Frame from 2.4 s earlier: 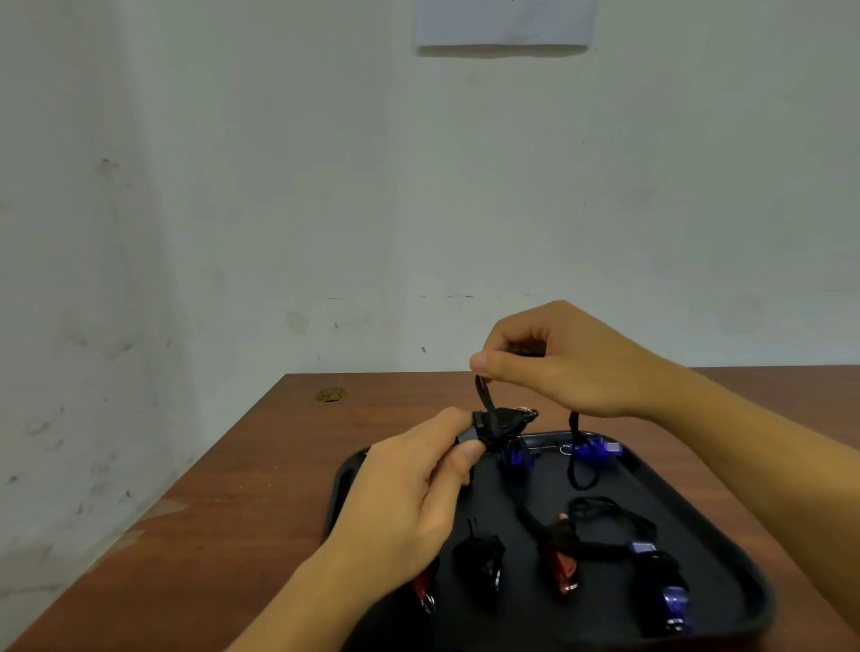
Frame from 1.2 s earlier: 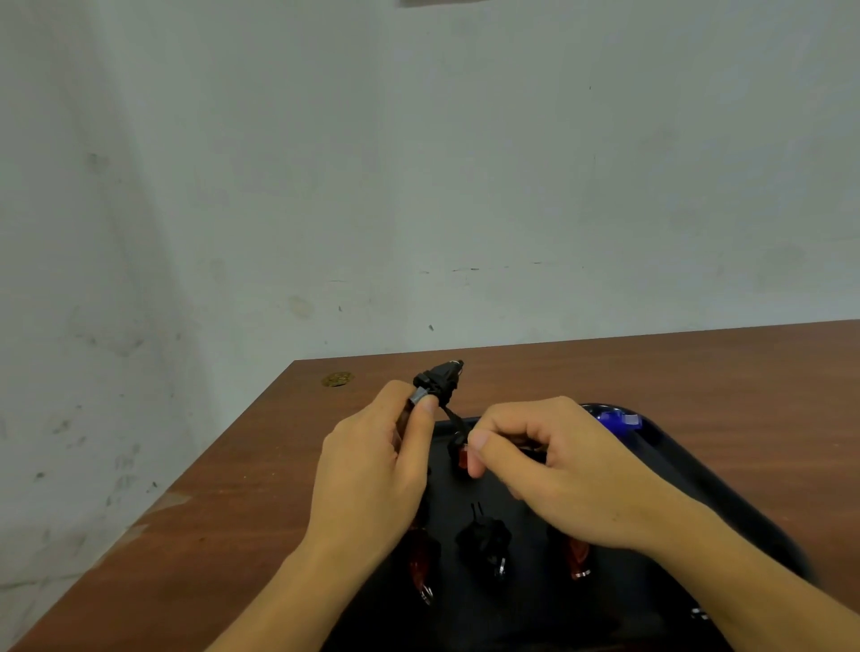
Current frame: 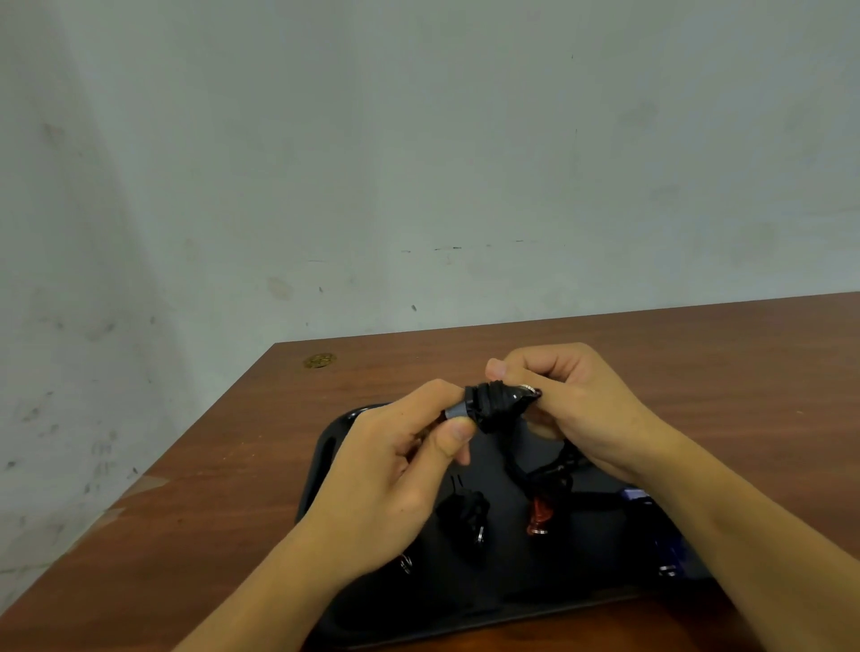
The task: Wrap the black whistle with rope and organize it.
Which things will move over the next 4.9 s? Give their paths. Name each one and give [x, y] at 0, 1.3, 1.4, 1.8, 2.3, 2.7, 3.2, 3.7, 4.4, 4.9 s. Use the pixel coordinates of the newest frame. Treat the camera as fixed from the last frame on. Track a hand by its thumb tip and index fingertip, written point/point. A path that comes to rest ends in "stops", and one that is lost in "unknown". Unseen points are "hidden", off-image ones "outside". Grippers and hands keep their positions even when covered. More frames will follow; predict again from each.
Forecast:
black whistle with rope: [490, 402] [496, 416] [498, 416] [491, 399] [451, 357] [415, 352] [438, 379] [442, 380] [439, 375] [451, 381]
left hand: [468, 414]/[482, 432] [478, 424]/[466, 448] [479, 425]/[472, 446] [463, 413]/[480, 424] [433, 379]/[443, 412] [406, 366]/[410, 405] [444, 395]/[413, 429] [445, 391]/[444, 383] [434, 378]/[460, 360] [452, 385]/[472, 370]
right hand: [489, 363]/[505, 410] [492, 342]/[517, 392] [494, 342]/[523, 393] [494, 360]/[514, 409] [475, 387]/[463, 407] [477, 387]/[475, 397] [452, 390]/[454, 384] [464, 383]/[450, 364] [459, 379]/[443, 351] [464, 369]/[453, 357]

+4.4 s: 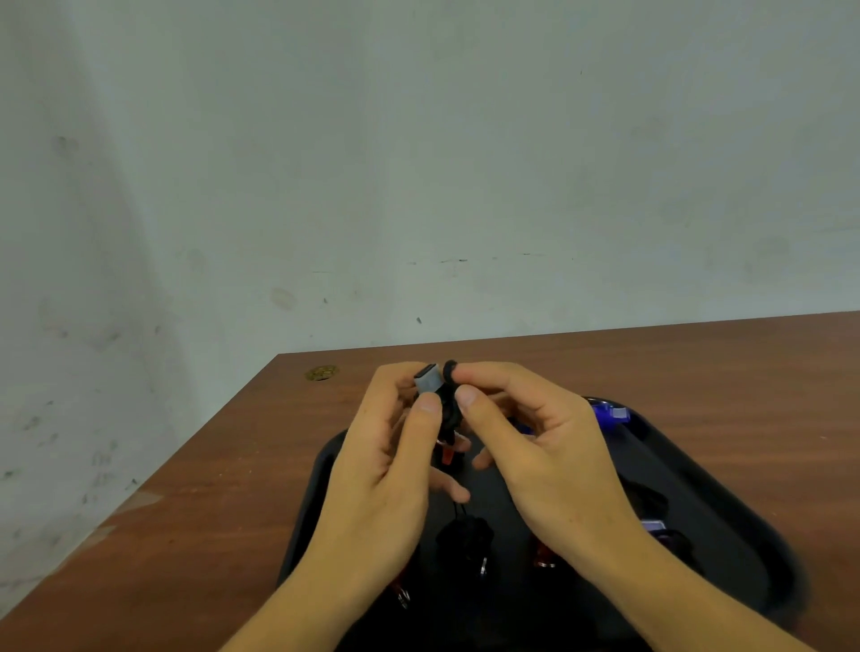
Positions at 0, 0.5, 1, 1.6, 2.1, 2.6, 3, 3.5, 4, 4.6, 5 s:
black whistle with rope: [442, 395] [454, 402] [462, 415] [445, 412] [436, 399] [443, 391] [440, 399] [438, 405] [442, 411] [453, 408] [455, 410]
left hand: [437, 399]/[464, 380] [455, 406]/[476, 391] [479, 431]/[479, 390] [449, 412]/[447, 381] [440, 397]/[425, 371] [455, 409]/[450, 378] [460, 417]/[429, 381] [459, 429]/[430, 391] [465, 429]/[431, 408] [450, 431]/[433, 416] [443, 430]/[437, 422]
right hand: [463, 400]/[446, 370] [468, 389]/[457, 377] [480, 395]/[455, 383] [471, 401]/[437, 389] [447, 427]/[427, 379] [469, 401]/[456, 385] [469, 404]/[449, 375] [468, 407]/[444, 393] [466, 411]/[445, 396] [476, 397]/[450, 389] [476, 399]/[451, 394]

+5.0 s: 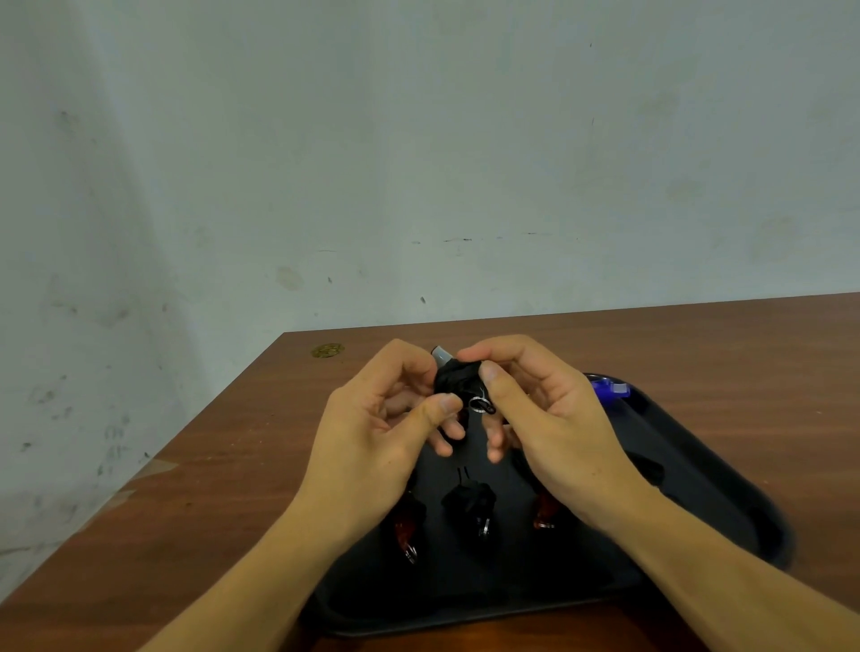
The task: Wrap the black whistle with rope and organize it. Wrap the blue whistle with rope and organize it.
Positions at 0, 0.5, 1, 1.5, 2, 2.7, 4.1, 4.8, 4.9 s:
black whistle with rope: [461, 380] [466, 377] [528, 373] [591, 387] [589, 398] [587, 410] stops
blue whistle with black rope: [609, 390] [609, 390] [609, 390] [633, 391] [673, 337] [642, 322] [606, 149] [515, 327] [526, 342]
left hand: [449, 399]/[443, 391] [454, 395]/[450, 367] [533, 380]/[526, 357] [606, 386]/[592, 366] [608, 397]/[578, 386] [610, 326]/[603, 322] [523, 209]/[542, 203] [487, 349]/[497, 336] [493, 365]/[508, 352]
right hand: [481, 370]/[457, 364] [487, 367]/[465, 355] [572, 355]/[562, 344] [619, 393]/[592, 380] [664, 334]/[657, 317] [626, 319]/[625, 300] [561, 181]/[562, 194] [499, 295]/[517, 314] [495, 303]/[512, 322]

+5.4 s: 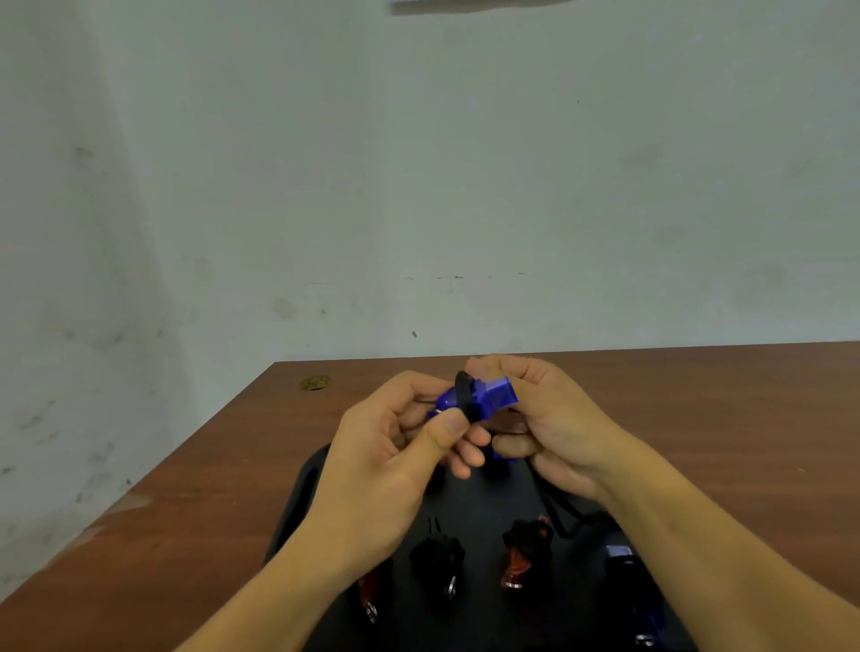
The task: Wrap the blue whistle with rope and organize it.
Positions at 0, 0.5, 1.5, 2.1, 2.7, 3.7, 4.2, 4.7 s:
blue whistle with black rope: [474, 398] [451, 388] [430, 389] [474, 452] [480, 443] [423, 422] [471, 471] [451, 423]
left hand: [459, 409]/[469, 401] [440, 404]/[452, 390] [416, 404]/[428, 389] [446, 456]/[465, 445] [461, 449]/[474, 442] [413, 430]/[422, 424] [452, 471]/[467, 467] [441, 437]/[462, 432]
right hand: [468, 368]/[468, 397] [464, 391]/[443, 402] [442, 415]/[427, 429] [458, 409]/[470, 429] [468, 400]/[497, 450] [437, 455]/[432, 467] [467, 427]/[470, 443] [470, 414]/[466, 450]

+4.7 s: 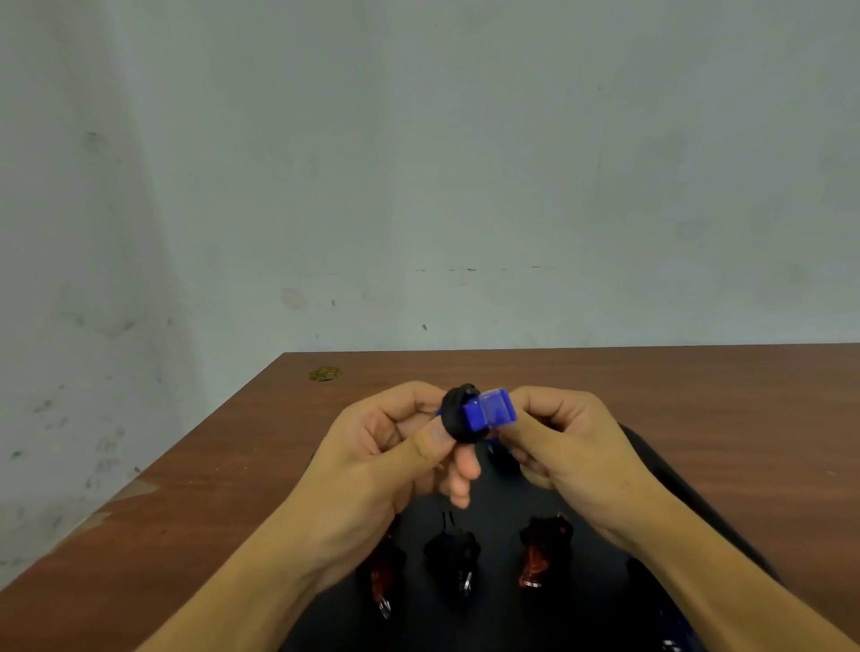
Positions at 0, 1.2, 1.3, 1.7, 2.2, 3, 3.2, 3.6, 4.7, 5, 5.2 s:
blue whistle with black rope: [472, 413] [428, 383] [431, 380] [432, 385] [447, 414] [450, 418] [452, 419] [444, 417] [437, 420] [441, 416] [446, 421]
left hand: [462, 427]/[483, 423] [422, 399]/[425, 387] [425, 400]/[426, 387] [422, 405]/[427, 397] [450, 423]/[453, 419] [446, 430]/[452, 428] [460, 436]/[460, 422] [457, 432]/[429, 380] [443, 432]/[448, 407] [450, 426]/[455, 403] [454, 426]/[464, 406]
right hand: [490, 405]/[485, 442] [479, 427]/[478, 426] [481, 428]/[481, 426] [486, 414]/[487, 411] [477, 421]/[464, 416] [473, 416]/[465, 397] [471, 415]/[465, 399] [470, 416]/[456, 406] [470, 413]/[465, 411] [472, 403]/[469, 399] [473, 401]/[465, 389]

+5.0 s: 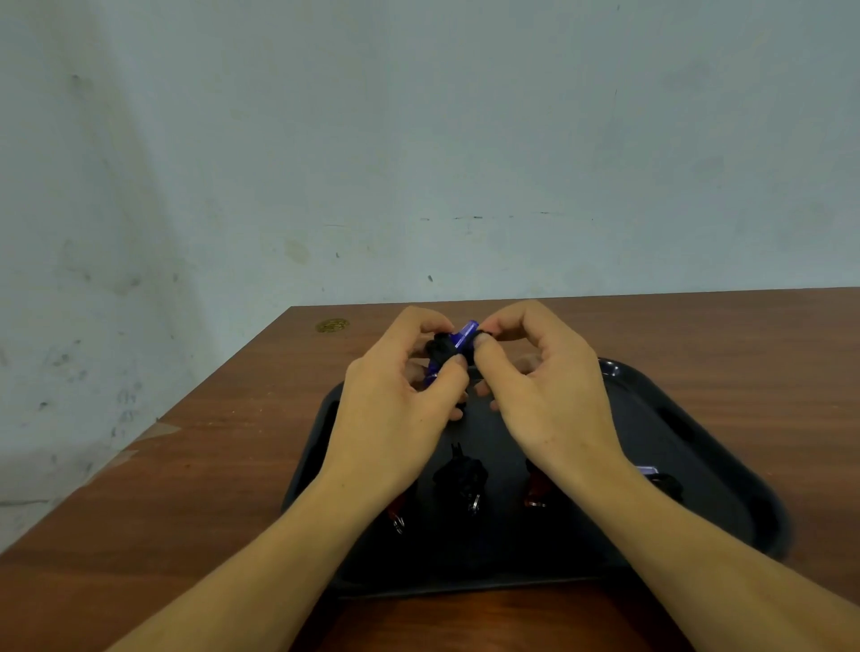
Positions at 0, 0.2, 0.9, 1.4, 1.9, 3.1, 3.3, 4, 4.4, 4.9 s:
blue whistle with black rope: [449, 351] [454, 355] [431, 357] [445, 359] [440, 356] [452, 363] [453, 365] [450, 363] [445, 370] [440, 373]
left hand: [458, 361]/[462, 338] [462, 361]/[472, 341] [441, 347]/[449, 345] [441, 343]/[447, 345] [447, 347]/[436, 351] [445, 349]/[465, 356] [444, 351]/[471, 333] [433, 337]/[462, 342] [439, 333]/[475, 351] [448, 345]/[476, 345]
right hand: [479, 338]/[477, 333] [480, 336]/[472, 324] [470, 351]/[452, 333] [458, 352]/[466, 348] [451, 361]/[451, 351] [476, 348]/[464, 352] [478, 349]/[456, 361] [476, 339]/[460, 340] [462, 348]/[469, 352] [457, 358]/[455, 360]

